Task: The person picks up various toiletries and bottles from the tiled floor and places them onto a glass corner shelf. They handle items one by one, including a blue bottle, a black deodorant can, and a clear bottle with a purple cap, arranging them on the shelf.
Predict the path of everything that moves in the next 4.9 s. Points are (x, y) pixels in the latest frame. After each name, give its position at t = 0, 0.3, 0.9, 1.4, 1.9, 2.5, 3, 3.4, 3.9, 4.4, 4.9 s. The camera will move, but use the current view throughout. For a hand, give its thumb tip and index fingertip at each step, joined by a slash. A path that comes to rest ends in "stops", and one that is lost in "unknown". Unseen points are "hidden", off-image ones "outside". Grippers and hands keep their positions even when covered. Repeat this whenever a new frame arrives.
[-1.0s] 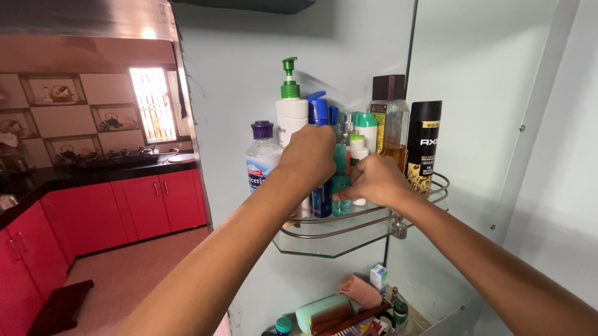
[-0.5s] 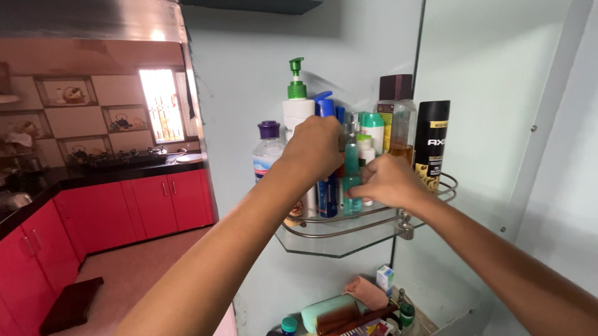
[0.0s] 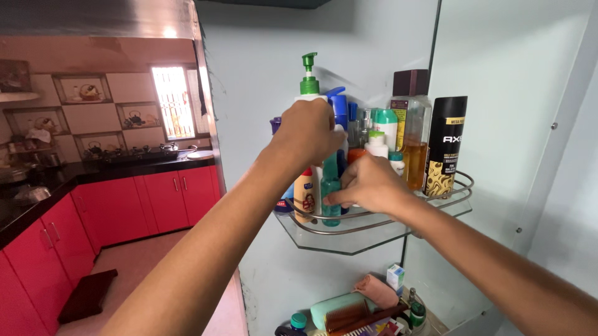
teal spray bottle: (331, 189) (326, 190) (325, 193) (396, 147) (414, 175) (415, 175) (417, 186) (417, 186) hidden hidden hidden
left hand: (336, 136)/(327, 133) (329, 162)/(324, 146) (325, 171)/(325, 149) (362, 113)/(343, 123) (396, 156)/(392, 143) (400, 165)/(399, 153) (427, 157)/(432, 149) (573, 278)/outside outside outside outside
right hand: (329, 205)/(347, 198) (324, 206)/(344, 198) (321, 207)/(344, 204) (389, 160)/(414, 166) (408, 183)/(430, 184) (408, 186)/(431, 188) (440, 181)/(455, 181) outside outside outside outside

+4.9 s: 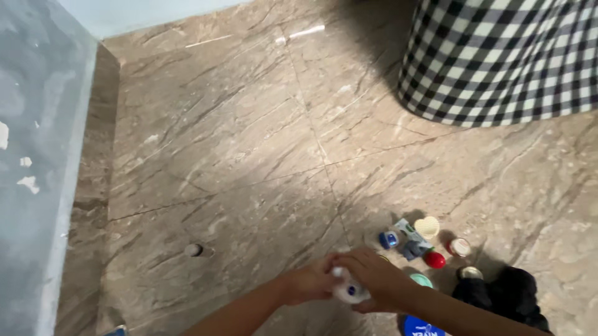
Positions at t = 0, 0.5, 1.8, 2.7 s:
white Nivea cream jar: (349, 287) (341, 245) (327, 231) (333, 225)
blue Nivea tin: (423, 328) (423, 328) (394, 317) (350, 228)
left hand: (340, 282)/(349, 264) (344, 213)/(358, 236) (341, 228)/(344, 227) (347, 223)/(350, 224)
right hand: (355, 310)/(338, 260) (360, 274)/(356, 267) (393, 326)/(385, 301) (384, 230)/(373, 232)

